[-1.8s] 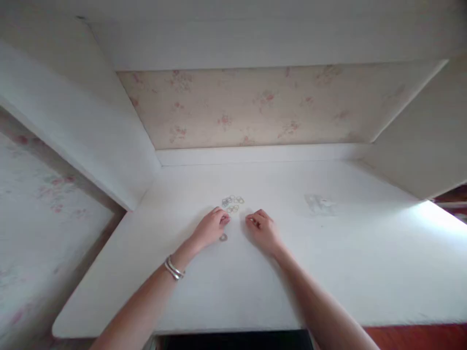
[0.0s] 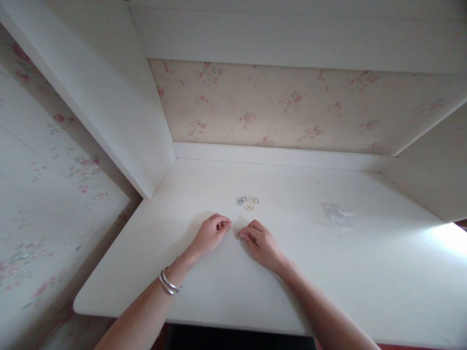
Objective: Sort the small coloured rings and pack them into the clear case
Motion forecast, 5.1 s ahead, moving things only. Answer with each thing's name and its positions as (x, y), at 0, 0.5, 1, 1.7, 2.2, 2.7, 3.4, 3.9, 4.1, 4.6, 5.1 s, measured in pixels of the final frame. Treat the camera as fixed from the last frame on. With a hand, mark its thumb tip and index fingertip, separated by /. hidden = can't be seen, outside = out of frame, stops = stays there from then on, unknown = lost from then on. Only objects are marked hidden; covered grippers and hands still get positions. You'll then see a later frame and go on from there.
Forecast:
yellow ring: (250, 209) (250, 209) (250, 211) (247, 235) (247, 235) (247, 235) (247, 235) (247, 235) (247, 235) (247, 235) hidden
peach ring: (246, 206) (246, 206) (246, 206) (246, 206) (246, 206) (247, 208) (244, 233) (238, 234) stops
yellow ring: hidden hidden hidden (251, 206) (251, 206) (251, 206) (251, 206) (253, 207) (251, 214) (251, 232) (248, 235)
left hand: (231, 223)/(232, 226) (231, 223)/(232, 226) (231, 224)/(232, 226) (232, 225)/(232, 228) (241, 215)/(243, 216) (248, 213)/(247, 216) (250, 235)/(250, 239) (231, 218)/(232, 220) (233, 222)/(234, 224) stops
right hand: (245, 234)/(240, 237) (243, 233)/(239, 236) (252, 214)/(249, 214) (252, 238)/(248, 241) (262, 227)/(258, 229) (265, 224)/(261, 225) (263, 225)/(259, 227) (255, 219)/(253, 207) (258, 218)/(253, 217) (256, 231)/(251, 233) (255, 235)/(250, 237)

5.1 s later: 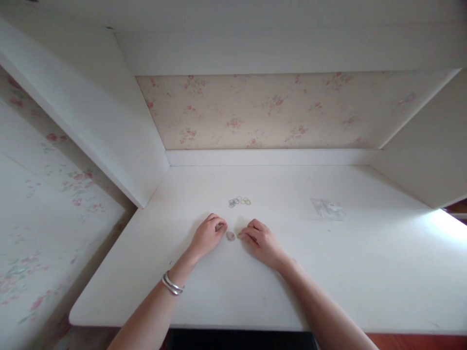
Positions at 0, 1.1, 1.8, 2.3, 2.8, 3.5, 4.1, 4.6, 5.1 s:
yellow ring: (243, 201) (242, 218) (241, 235) stops
green ring: hidden hidden (246, 199) (246, 201) (250, 203) (247, 235) (249, 236) (249, 236) hidden
green ring: hidden hidden hidden hidden (238, 199) (238, 199) (241, 199) (243, 202) (249, 234)
left hand: (226, 225)/(227, 227) (242, 218)/(241, 221) (240, 231)/(240, 236) (223, 222)/(225, 225) (222, 223)/(224, 225) (225, 226)/(227, 228) (246, 204)/(247, 203) (245, 205)/(243, 208) (249, 231)/(247, 235)
right hand: (245, 234)/(241, 237) (254, 221)/(251, 220) (254, 221)/(251, 221) (250, 205)/(248, 204) (252, 204)/(250, 205) (251, 238)/(247, 240) (264, 225)/(260, 226) stops

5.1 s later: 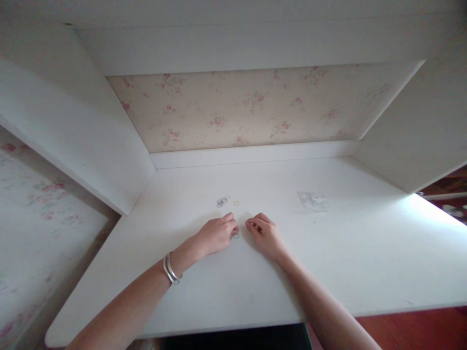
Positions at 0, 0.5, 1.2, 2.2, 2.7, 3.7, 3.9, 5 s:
yellow ring: (236, 203) (236, 203) (239, 210) (228, 236) stops
green ring: hidden (227, 198) (227, 198) (227, 198) (228, 199) (237, 234) (235, 235) hidden
left hand: (235, 231)/(234, 235) (229, 220)/(230, 223) (214, 223)/(216, 225) (213, 223)/(216, 225) (210, 222)/(214, 222) (213, 223)/(216, 225) (210, 219)/(213, 220) (211, 212)/(213, 213)
right hand: (249, 223)/(246, 226) (249, 221)/(246, 221) (240, 212)/(239, 214) (233, 220)/(231, 223) (230, 201)/(227, 199) (240, 233)/(237, 235) (239, 236)/(236, 237) (232, 240)/(228, 239)

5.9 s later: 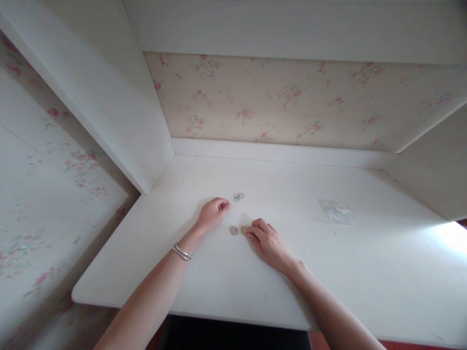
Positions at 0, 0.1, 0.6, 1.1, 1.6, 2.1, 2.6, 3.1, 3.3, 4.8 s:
blue ring: hidden hidden hidden hidden (237, 198) (237, 198) (238, 198) (236, 202) (243, 208) (261, 235)
left hand: (229, 205)/(230, 205) (229, 205)/(230, 205) (229, 205)/(230, 205) (229, 205)/(230, 205) (228, 205)/(229, 205) (231, 204)/(232, 206) (237, 202)/(237, 205) (239, 202)/(235, 204) (246, 208)/(242, 211) (229, 216)/(229, 218)
right hand: (250, 234)/(246, 233) (249, 232)/(245, 231) (245, 232)/(243, 233) (249, 232)/(247, 231) (260, 234)/(250, 228) (267, 230)/(255, 224) (268, 227)/(258, 220) (271, 224)/(262, 217) (274, 221)/(266, 214) (247, 203)/(242, 202)

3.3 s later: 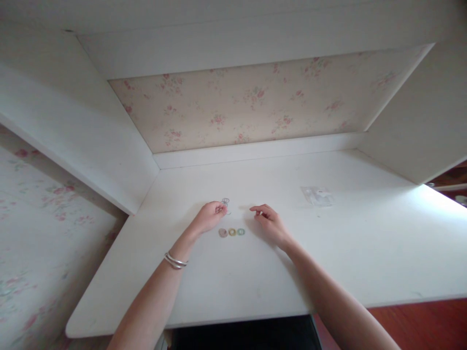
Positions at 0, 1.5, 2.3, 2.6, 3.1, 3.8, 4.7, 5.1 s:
blue ring: (227, 210) (249, 233) stops
green ring: (225, 202) (227, 202) (241, 229) stops
dark brown ring: hidden hidden hidden hidden (221, 206) (222, 206) (253, 222) (252, 222)
blue ring: hidden hidden hidden hidden hidden hidden (224, 207) (247, 226)
left hand: (229, 210)/(227, 213) (214, 220)/(216, 222) (216, 221)/(218, 223) (216, 221)/(218, 223) (216, 221)/(217, 223) (223, 212)/(225, 210) (226, 205)/(225, 207) (248, 225)/(246, 231)
right hand: (258, 217)/(250, 211) (232, 205)/(227, 205) (246, 230)/(242, 232) (245, 231)/(241, 232) (253, 225)/(250, 227) (255, 220)/(253, 221) (258, 218)/(254, 220) (261, 213)/(258, 215)

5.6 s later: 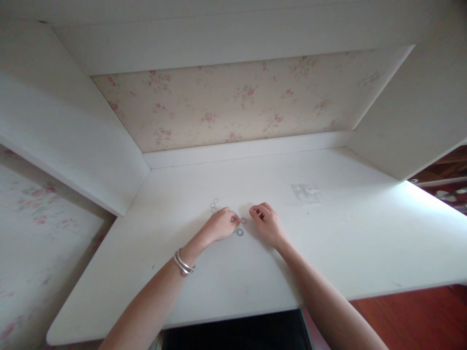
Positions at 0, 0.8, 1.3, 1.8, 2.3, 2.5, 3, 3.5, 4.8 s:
grey-blue ring: (216, 199) (216, 199) (216, 199) (222, 202) (241, 222) (240, 228) stops
purple ring: (214, 209) (214, 209) (214, 209) (214, 209) (214, 209) (214, 209) (213, 209) (216, 210) (213, 221)
left hand: (238, 220)/(239, 224) (203, 218)/(206, 221) (202, 219)/(206, 220) (202, 218)/(206, 220) (205, 219)/(207, 221) (206, 218)/(209, 220) (214, 214)/(216, 213) (216, 211)/(217, 214) (214, 219)/(216, 219)
right hand: (252, 211)/(249, 213) (241, 238)/(239, 234) (234, 216)/(233, 217) (222, 203)/(221, 205) (240, 223)/(238, 224) (242, 231)/(239, 232) (248, 222)/(246, 224) (251, 219)/(248, 221) (248, 223)/(245, 226)

